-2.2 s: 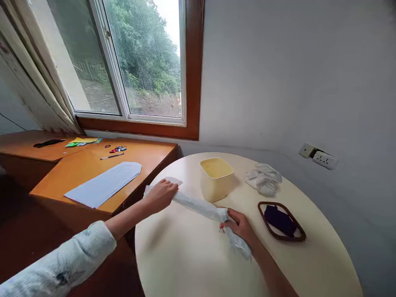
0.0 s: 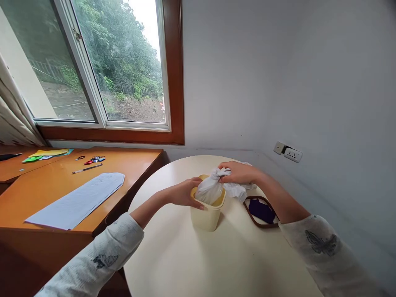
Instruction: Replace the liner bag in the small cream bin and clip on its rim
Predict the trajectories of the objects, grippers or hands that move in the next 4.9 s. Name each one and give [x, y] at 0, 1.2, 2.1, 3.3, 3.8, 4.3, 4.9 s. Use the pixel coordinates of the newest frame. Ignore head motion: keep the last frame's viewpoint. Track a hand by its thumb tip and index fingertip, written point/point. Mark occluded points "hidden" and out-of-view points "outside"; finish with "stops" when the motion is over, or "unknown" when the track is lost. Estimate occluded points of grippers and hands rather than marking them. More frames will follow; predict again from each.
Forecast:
translucent white liner bag: [213, 184] [210, 180] [213, 194] [206, 217] [206, 205] [203, 211] [207, 210]
left hand: [204, 207]/[209, 192] [181, 176]/[181, 175] [191, 191]/[195, 189] [178, 203]/[180, 202] [190, 189]/[188, 192] [179, 199]/[175, 195] [202, 223]/[203, 228]
right hand: [222, 180]/[218, 175] [240, 175]/[240, 180] [243, 189]/[232, 177] [237, 184]/[241, 184] unknown

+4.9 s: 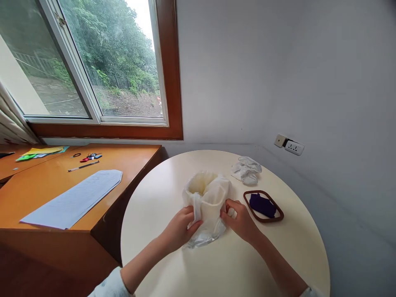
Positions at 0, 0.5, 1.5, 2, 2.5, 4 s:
translucent white liner bag: [207, 207] [205, 209] [206, 215] [209, 219] stops
left hand: [202, 220]/[203, 225] [184, 226]/[183, 228] [202, 182]/[199, 185] [208, 189]/[202, 191] [204, 188]/[199, 191] [204, 190]/[200, 193]
right hand: [221, 211]/[225, 216] [228, 226]/[238, 233] [220, 198]/[228, 209] unknown

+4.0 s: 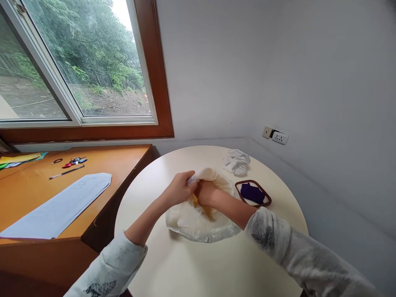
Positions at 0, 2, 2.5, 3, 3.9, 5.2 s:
translucent white liner bag: [203, 210] [204, 210] [200, 206] [199, 210] [199, 217] [202, 208]
brown square bin rim: [253, 194] [253, 194] [253, 194] [253, 194] [253, 194] [265, 178]
left hand: [196, 184]/[192, 187] [196, 192]/[195, 192] [190, 182]/[188, 183] [186, 183]/[189, 181] [197, 217]/[200, 195] [195, 202]/[195, 195]

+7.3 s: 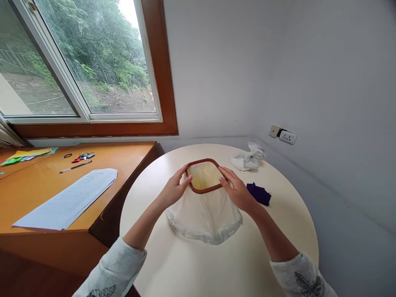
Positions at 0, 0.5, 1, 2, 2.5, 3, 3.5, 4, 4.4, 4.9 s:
brown square bin rim: [205, 176] [207, 174] [199, 168] [211, 177] [211, 175] [206, 177] [205, 177] [206, 178] [205, 178] [207, 172]
left hand: [191, 175]/[191, 164] [193, 174]/[191, 158] [182, 158]/[180, 149] [190, 170]/[183, 180] [195, 180]/[181, 189] [193, 178]/[185, 188] [191, 175]/[185, 185] [192, 176]/[186, 188] stops
right hand: [221, 179]/[217, 167] [224, 178]/[221, 165] [224, 183]/[221, 166] [235, 170]/[234, 159] [228, 172]/[228, 160] [221, 173]/[218, 165] [220, 177]/[218, 168] [224, 179]/[218, 168] [225, 179]/[218, 168] [228, 169]/[225, 154]

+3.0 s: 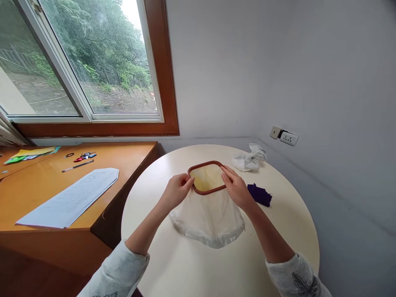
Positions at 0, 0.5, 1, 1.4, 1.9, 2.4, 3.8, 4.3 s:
brown square bin rim: [208, 177] [207, 177] [207, 178] [207, 178] [209, 173] [207, 173] [201, 161] [213, 163]
left hand: [194, 178]/[186, 188] [192, 176]/[186, 186] [193, 177]/[187, 188] [193, 177]/[187, 188] [195, 175]/[188, 189] [186, 167]/[190, 171] [189, 167]/[186, 173] [188, 170]/[193, 173]
right hand: [222, 174]/[219, 166] [221, 177]/[219, 169] [225, 179]/[220, 169] [226, 179]/[219, 169] [230, 169]/[226, 155] [235, 156]/[227, 147] [218, 169]/[220, 153] [230, 164]/[224, 157]

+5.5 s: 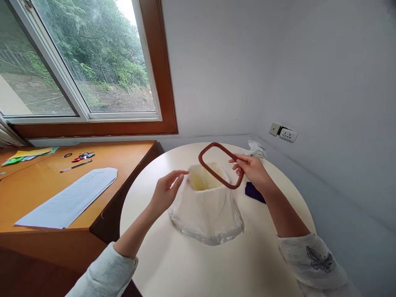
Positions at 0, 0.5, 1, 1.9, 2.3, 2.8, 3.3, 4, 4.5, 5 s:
small cream plastic bin: [205, 196] [205, 196] [205, 196] [205, 196] [205, 196] [205, 196] [205, 196] [205, 196] [206, 189] [233, 173]
translucent white liner bag: [206, 208] [206, 208] [206, 208] [206, 208] [206, 208] [206, 208] [206, 208] [206, 208] [205, 197] [232, 178]
brown square bin rim: [222, 166] [207, 172] [208, 175] [207, 161] [200, 173] [210, 174] [210, 178] [210, 179] [206, 170] [234, 157]
left hand: [185, 176]/[190, 173] [191, 174]/[190, 164] [191, 177]/[192, 170] [192, 161]/[182, 147] [188, 168]/[194, 155] [201, 161]/[202, 156] [196, 175]/[197, 163] [179, 191]/[184, 189] [195, 189]/[194, 182] [222, 176]/[222, 169]
right hand: [237, 160]/[230, 156] [215, 156]/[210, 153] [220, 164]/[213, 157] [226, 159]/[230, 167] [228, 151]/[224, 142] [226, 164]/[225, 172] [226, 170]/[225, 174] [236, 167]/[230, 163] [225, 179]/[217, 178] [244, 174]/[240, 167]

